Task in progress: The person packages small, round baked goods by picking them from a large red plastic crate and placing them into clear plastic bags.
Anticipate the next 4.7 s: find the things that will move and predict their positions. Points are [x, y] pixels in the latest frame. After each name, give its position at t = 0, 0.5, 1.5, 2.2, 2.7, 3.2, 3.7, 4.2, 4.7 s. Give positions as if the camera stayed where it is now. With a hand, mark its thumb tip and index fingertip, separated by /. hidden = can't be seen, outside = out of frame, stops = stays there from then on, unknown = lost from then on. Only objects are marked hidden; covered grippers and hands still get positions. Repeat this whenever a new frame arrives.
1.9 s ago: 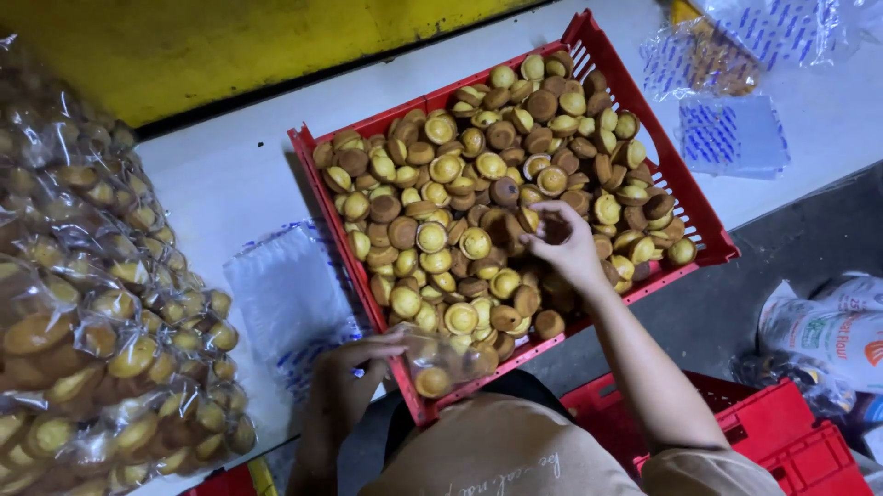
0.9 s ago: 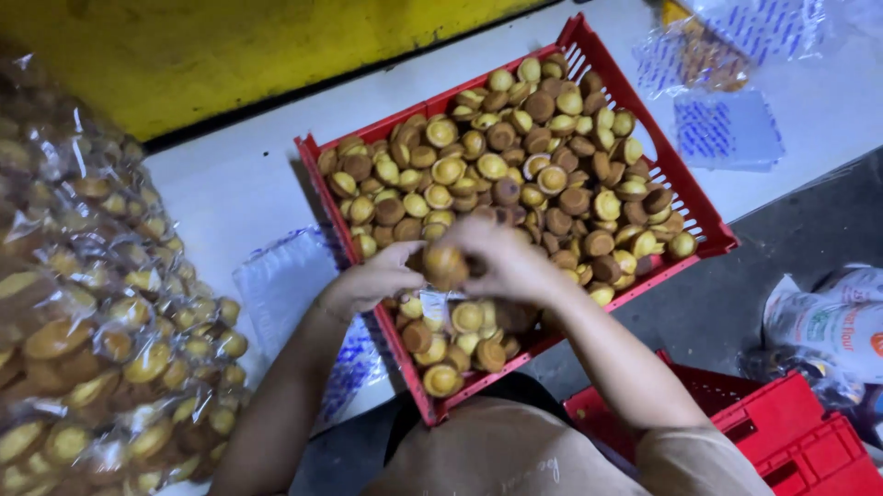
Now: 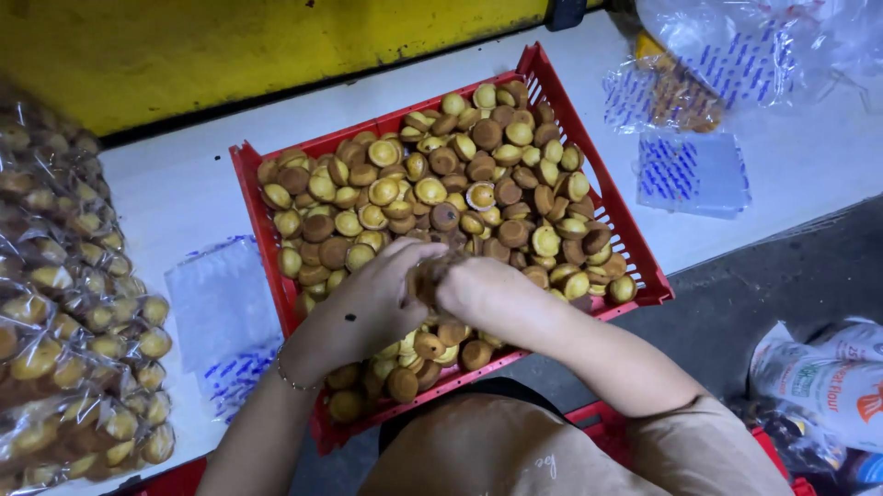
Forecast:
clear plastic bag: [432, 282] [427, 267] [153, 127] [115, 118] stops
clear plastic bag: hidden hidden hidden [232, 303] [425, 348] [383, 353] [347, 370] [336, 390] [363, 373]
stack of small round cakes: [429, 282] [428, 270] [160, 132] [120, 128] stops
stack of small round cakes: hidden hidden hidden hidden hidden [479, 146] [436, 186] [392, 199] [528, 205]
left hand: [410, 302]/[439, 250] [392, 288]/[417, 235] [129, 101]/[139, 106] [236, 323]/[245, 313] [408, 319]/[414, 317] [333, 338]/[342, 321] [278, 350]/[298, 337] [282, 361]/[304, 360] [309, 369]/[345, 355]
right hand: [445, 300]/[444, 304] [445, 266]/[440, 242] [465, 280]/[458, 276] [384, 311]/[377, 294] [437, 304]/[437, 318] [469, 147]/[477, 140] [431, 192]/[435, 170] [389, 218]/[397, 177] [497, 220]/[526, 189]

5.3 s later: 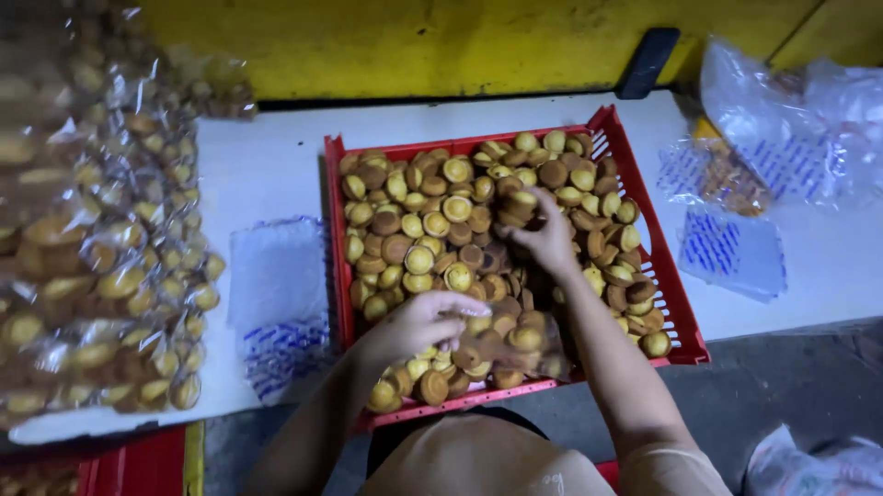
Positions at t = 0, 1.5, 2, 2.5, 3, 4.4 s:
clear plastic bag: [508, 339] [413, 345] [454, 322] [464, 292] [258, 119] [232, 111]
stack of small round cakes: [516, 211] [414, 337] [445, 318] [464, 297] [263, 126] [233, 121]
left hand: [460, 328]/[484, 311] [379, 343]/[437, 305] [404, 320]/[453, 274] [450, 273]/[466, 268] [242, 102]/[242, 106] [457, 341]/[454, 344]
right hand: [504, 234]/[524, 191] [423, 347]/[418, 353] [511, 298]/[513, 280] [479, 304]/[484, 267] [520, 293]/[511, 287] [473, 343]/[470, 351]

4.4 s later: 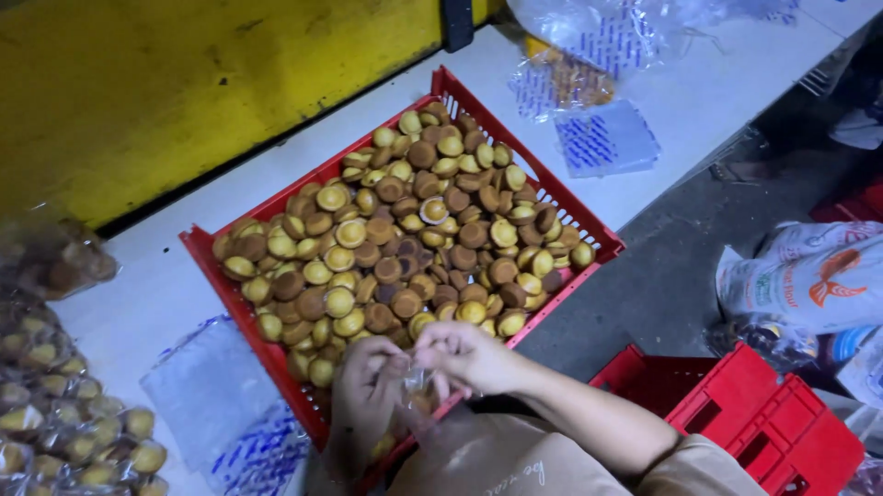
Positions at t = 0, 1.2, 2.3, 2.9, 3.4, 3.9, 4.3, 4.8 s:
clear plastic bag: [425, 402] [420, 390] [440, 330] [443, 286] [436, 283] [379, 305] [314, 293] [103, 269]
stack of small round cakes: hidden [513, 210] [440, 256] [441, 287] [435, 286] [376, 305] [321, 292] [118, 282]
left hand: [402, 363]/[404, 366] [365, 377]/[383, 367] [413, 303]/[424, 284] [411, 320]/[428, 265] [411, 308]/[426, 257] [351, 307]/[377, 270] [267, 285]/[276, 281] [83, 278]/[83, 274]
right hand: [418, 357]/[420, 364] [517, 226]/[519, 189] [446, 276]/[439, 233] [481, 245]/[477, 224] [470, 255]/[474, 242] [386, 307]/[384, 298] [335, 296]/[309, 283] [433, 321]/[427, 317]

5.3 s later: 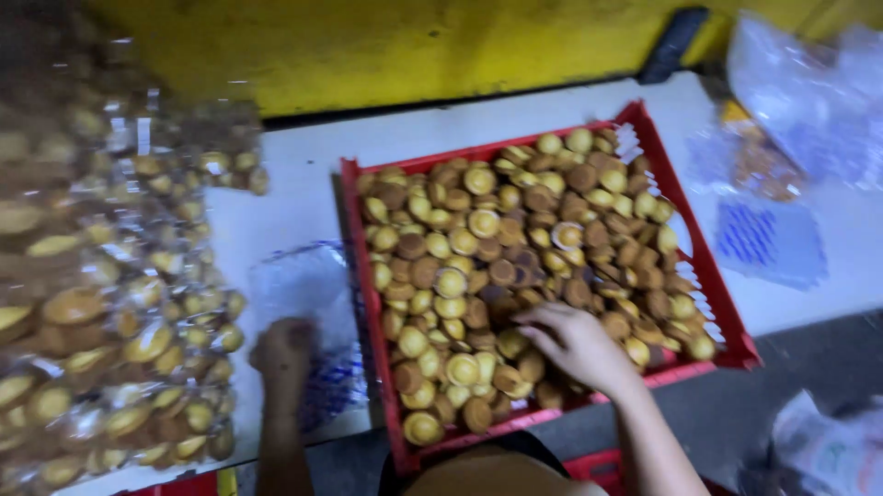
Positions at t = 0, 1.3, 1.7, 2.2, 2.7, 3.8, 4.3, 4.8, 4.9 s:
clear plastic bag: [304, 310] [485, 413] [434, 371] [408, 381] [430, 392] [588, 374] [539, 357] [470, 351] [447, 363]
stack of small round cakes: hidden hidden hidden [504, 261] [532, 217] [670, 277] [605, 259] [473, 345] [450, 358]
left hand: [303, 324]/[307, 325] [484, 362]/[481, 356] [398, 341]/[408, 331] [347, 358]/[374, 355] [371, 364]/[397, 364] [575, 343]/[586, 331] [513, 334]/[537, 315] [502, 380]/[540, 343] [473, 414]/[510, 358]
right hand: [522, 333]/[515, 325] [491, 406]/[490, 387] [511, 350]/[496, 335] [509, 266]/[506, 253] [513, 238]/[536, 212] [646, 301]/[679, 258] [595, 289]/[622, 248] [483, 385]/[467, 356] [469, 400]/[448, 373]

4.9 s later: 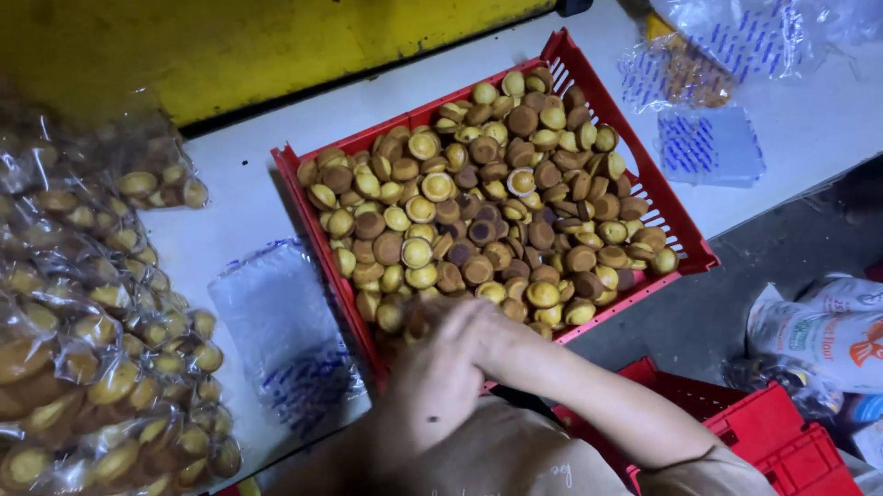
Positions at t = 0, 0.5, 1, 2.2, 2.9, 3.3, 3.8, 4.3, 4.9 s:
clear plastic bag: [425, 324] [423, 345] [492, 304] [170, 189] [159, 191] stops
clear plastic bag: hidden hidden hidden hidden [274, 308] [425, 354] [486, 325] [495, 327] [458, 324]
stack of small round cakes: [428, 320] [413, 342] [478, 303] [184, 196] [164, 201] stops
stack of small round cakes: hidden hidden hidden hidden hidden hidden hidden [633, 232] [588, 217]
left hand: [460, 365]/[484, 304] [394, 362]/[409, 296] [454, 332]/[468, 262] [163, 203]/[163, 199] [298, 309]/[292, 318] [395, 315]/[395, 315] [459, 292]/[480, 281] [460, 304]/[481, 290] [414, 318]/[450, 308]
right hand: [454, 354]/[429, 334] [428, 300]/[420, 285] [511, 212]/[517, 192] [501, 290]/[494, 283] [315, 342]/[304, 308] [419, 340]/[423, 327] [647, 252]/[637, 227] [620, 248]/[625, 223] [572, 235]/[594, 195]

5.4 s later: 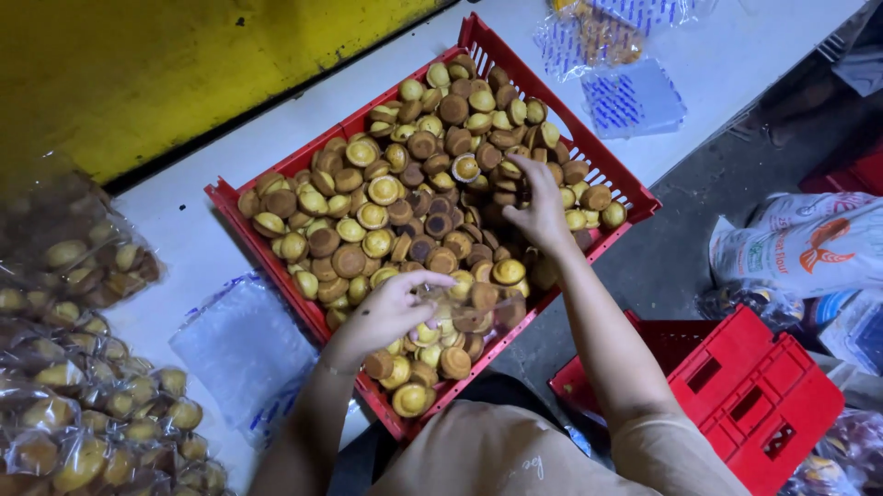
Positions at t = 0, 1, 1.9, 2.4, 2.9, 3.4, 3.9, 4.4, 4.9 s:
clear plastic bag: [462, 310] [458, 250] [494, 245] [423, 284] [227, 265] [127, 276] stops
clear plastic bag: hidden hidden hidden hidden hidden [265, 350] [382, 335] [485, 302] [470, 311]
stack of small round cakes: [510, 186] hidden [498, 244] [418, 285] [228, 269] [133, 286] stops
left hand: [431, 307]/[452, 279] [497, 273]/[507, 221] [468, 267]/[475, 211] [398, 280]/[428, 247] [199, 269]/[218, 277] [292, 345]/[266, 343] [398, 330]/[389, 315] [458, 277]/[462, 266] [451, 294]/[473, 289]
right hand: [508, 209]/[507, 155] [469, 290]/[449, 269] [521, 252]/[522, 237] [441, 289]/[439, 282] [423, 257]/[415, 249] [460, 269]/[456, 275] [395, 313]/[390, 298] [550, 277]/[550, 252] [541, 209]/[552, 179]

